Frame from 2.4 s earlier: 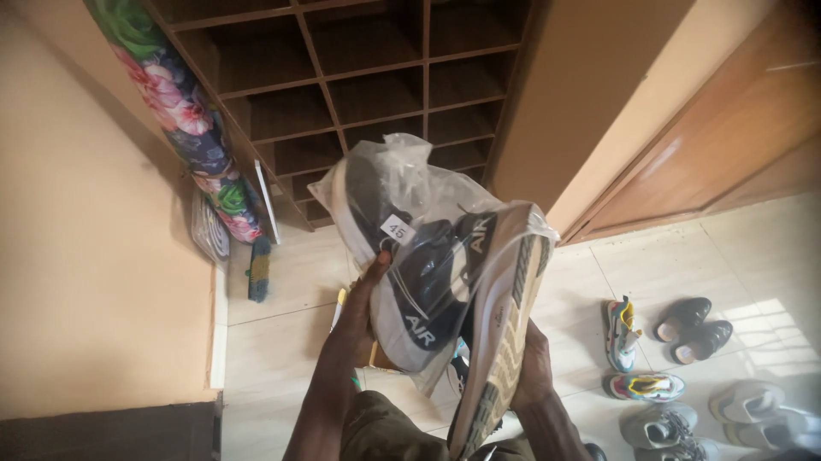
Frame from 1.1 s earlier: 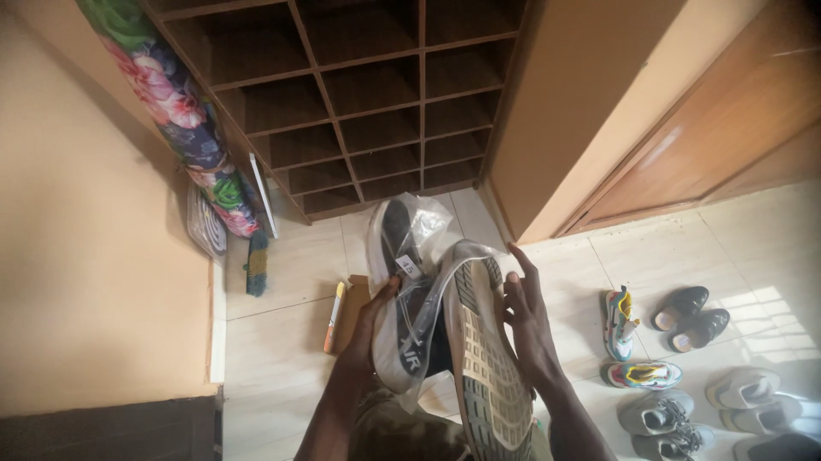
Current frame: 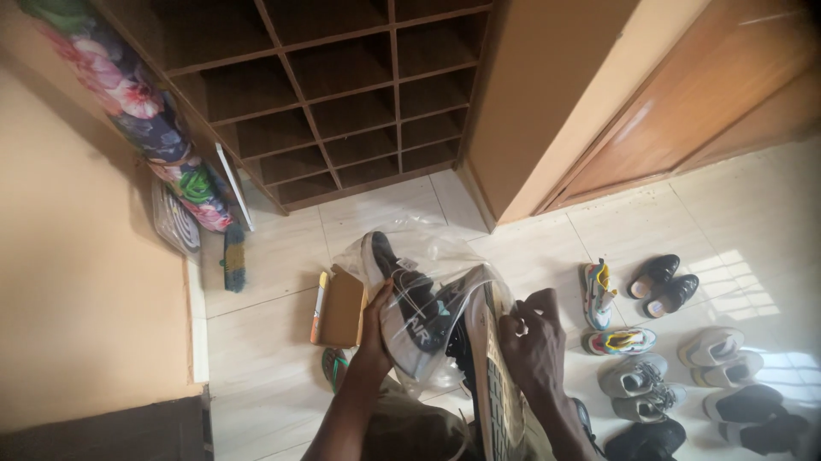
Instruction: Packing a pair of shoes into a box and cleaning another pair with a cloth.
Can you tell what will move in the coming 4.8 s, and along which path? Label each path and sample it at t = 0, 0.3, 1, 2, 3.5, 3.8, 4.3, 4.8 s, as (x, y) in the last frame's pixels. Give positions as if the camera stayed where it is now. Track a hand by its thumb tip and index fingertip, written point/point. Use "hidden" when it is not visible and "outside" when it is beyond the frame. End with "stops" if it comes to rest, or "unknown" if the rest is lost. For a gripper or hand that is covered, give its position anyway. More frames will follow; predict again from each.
black AIR sneaker with white sole: (404, 307) (410, 298) (419, 304) (417, 308) (418, 321) (408, 305) (418, 303) (406, 305)
black AIR sneaker with white sole: (494, 365) (482, 360) (506, 309) (490, 314) (477, 306) (454, 294) (472, 299) (467, 287)
clear plastic bag: (430, 297) (438, 302) (446, 301) (450, 317) (450, 331) (447, 322) (450, 316) (441, 308)
left hand: (388, 282)/(407, 278) (390, 273)/(410, 272) (404, 273)/(423, 274) (436, 279)/(449, 279) (406, 279)/(421, 282) (411, 283)/(424, 281) (409, 292)/(420, 283) (388, 308)/(397, 299)
right hand: (509, 317)/(508, 320) (511, 334)/(495, 339) (528, 281)/(525, 267) (520, 330)/(506, 318) (521, 297)/(492, 284) (554, 324)/(516, 301) (500, 296)/(484, 294) (487, 317)/(489, 272)

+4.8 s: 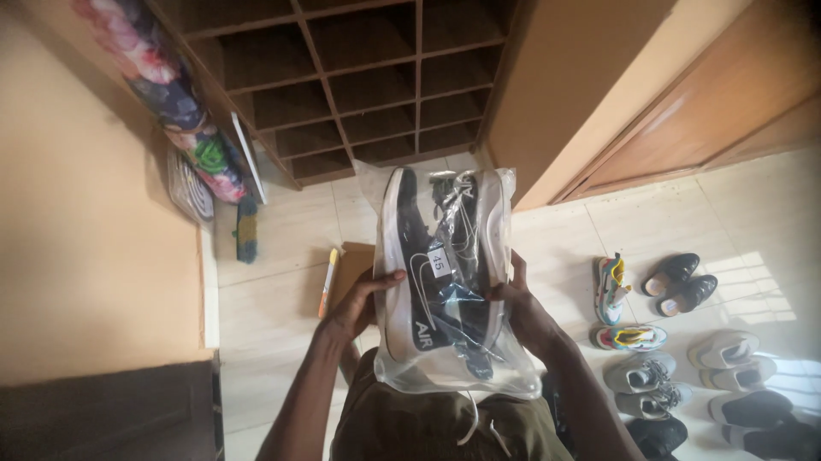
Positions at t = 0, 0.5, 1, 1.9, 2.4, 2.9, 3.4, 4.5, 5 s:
black AIR sneaker with white sole: (413, 275) (392, 283) (381, 261) (398, 252) (400, 255) (397, 241) stops
black AIR sneaker with white sole: (477, 262) (441, 277) (414, 262) (420, 251) (423, 256) (413, 244) stops
clear plastic bag: (449, 282) (424, 298) (406, 296) (414, 280) (415, 287) (413, 283) stops
left hand: (395, 277)/(404, 270) (381, 318)/(386, 306) (394, 305)/(382, 303) (392, 286)/(392, 280) (408, 296)/(400, 286) (391, 338)/(394, 318) (394, 329)/(395, 317) (383, 314)/(390, 302) (385, 321)/(392, 307)
right hand: (495, 294)/(501, 250) (449, 314)/(458, 282) (411, 296)/(432, 278) (414, 284)/(436, 271) (420, 291)/(435, 291) (416, 324)/(414, 312) (412, 325)/(415, 310) (420, 323)/(419, 309) (422, 321)/(422, 319)

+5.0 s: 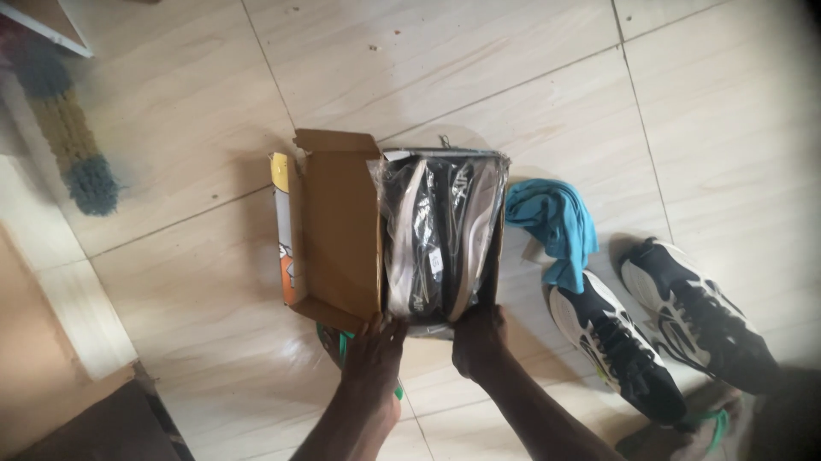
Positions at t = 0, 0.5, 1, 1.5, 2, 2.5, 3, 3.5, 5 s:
clear plastic bag: (437, 246) (439, 248) (423, 248) (428, 250) (430, 253) (423, 254) (423, 254) hidden hidden
shoebox with cartoon sneaker print: (384, 238) (384, 238) (384, 238) (384, 238) (384, 238) (376, 253) (365, 250) (417, 252) (432, 228)
left hand: (390, 361)/(402, 325) (389, 358)/(410, 332) (389, 369)/(405, 312) (405, 222)/(392, 167) (407, 218)/(395, 205) (324, 321)/(295, 329) (329, 352)/(310, 343) (401, 397)/(390, 334) (438, 261)/(370, 212)
right hand: (469, 352)/(468, 339) (417, 351)/(415, 316) (424, 346)/(411, 328) (471, 227)/(485, 200) (455, 204)/(473, 216) (478, 285)/(483, 261) (475, 265)/(482, 242) (463, 272)/(483, 258) (447, 275)/(487, 245)

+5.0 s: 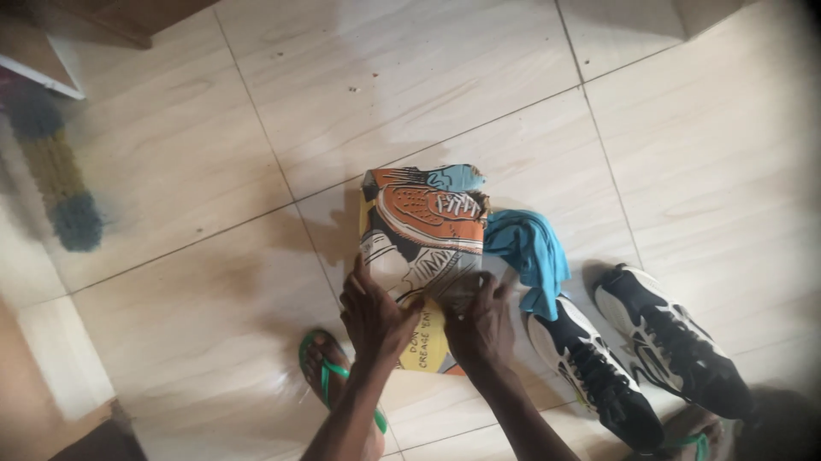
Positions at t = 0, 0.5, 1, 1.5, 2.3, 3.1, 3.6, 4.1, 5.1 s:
left hand: (430, 295)/(359, 251) (431, 281)/(359, 248) (392, 298)/(371, 276) (383, 306)/(354, 284) unknown
right hand: (442, 307)/(481, 274) (449, 310)/(464, 278) (470, 293)/(479, 277) (488, 279)/(467, 283) unknown

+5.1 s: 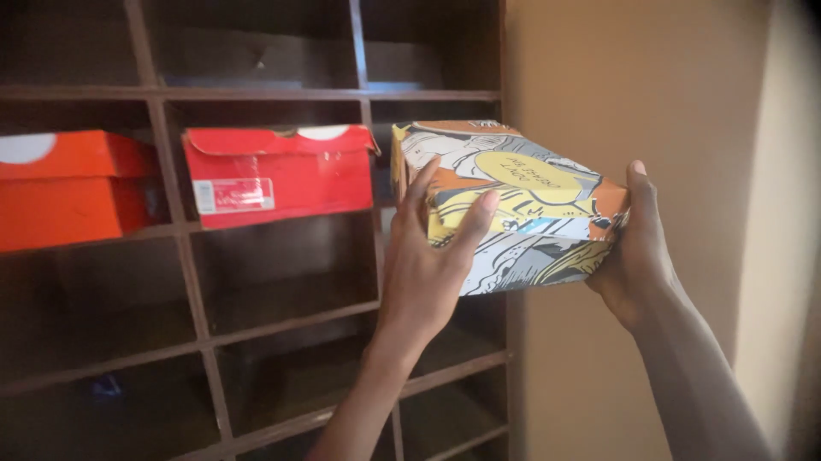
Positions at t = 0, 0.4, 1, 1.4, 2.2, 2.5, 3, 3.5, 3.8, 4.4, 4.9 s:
shoebox with cartoon sneaker print: (503, 207) (477, 174) (462, 155) (450, 161) (444, 147) (444, 147) hidden hidden hidden hidden hidden
left hand: (495, 205)/(429, 164) (445, 151)/(396, 137) (445, 130)/(406, 115) (425, 145)/(390, 127) (420, 214)/(388, 175) (413, 277)/(406, 237) (427, 397)/(422, 359) outside outside unknown
right hand: (641, 169)/(564, 182) (572, 132)/(506, 151) (498, 147)/(534, 133) (468, 178)/(488, 133) (459, 222)/(492, 167) (471, 261)/(498, 218) (508, 370)/(522, 346) outside outside unknown

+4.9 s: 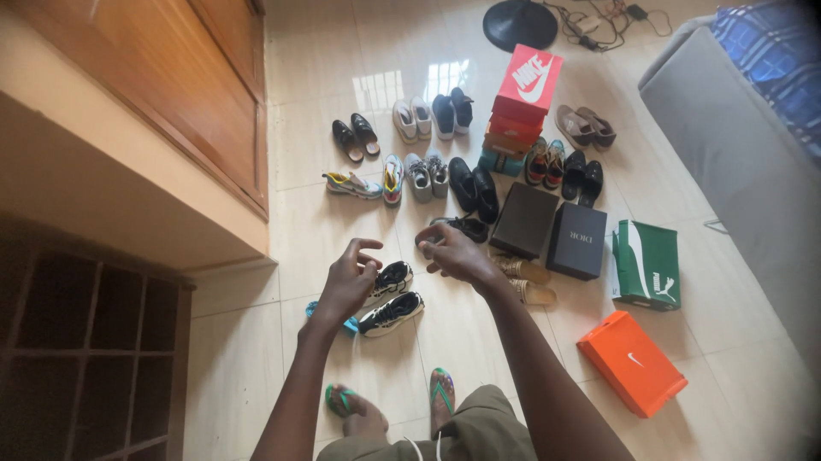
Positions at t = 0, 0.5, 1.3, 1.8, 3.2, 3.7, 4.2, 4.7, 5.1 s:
blue cloth: (331, 316) (331, 316) (331, 316) (331, 316) (408, 291) (418, 291) (401, 286) (410, 285) (415, 260)
black and white running shoe: (391, 314) (391, 314) (391, 314) (391, 314) (376, 321) (382, 332) (373, 332) (390, 314) (363, 285)
left hand: (372, 264)/(377, 246) (310, 293)/(313, 276) (321, 344)/(320, 332) (319, 351)/(315, 342) (390, 329)/(393, 324) (399, 334)/(400, 336) (397, 332)/(400, 331) (396, 320)/(400, 318) (368, 279)/(364, 277)
right hand: (420, 244)/(421, 240) (361, 292)/(366, 280) (353, 341)/(348, 315) (347, 334)/(323, 326) (409, 285)/(415, 282) (420, 284)/(425, 281) (404, 280)/(410, 278) (414, 283)/(422, 278) (419, 259)/(433, 250)

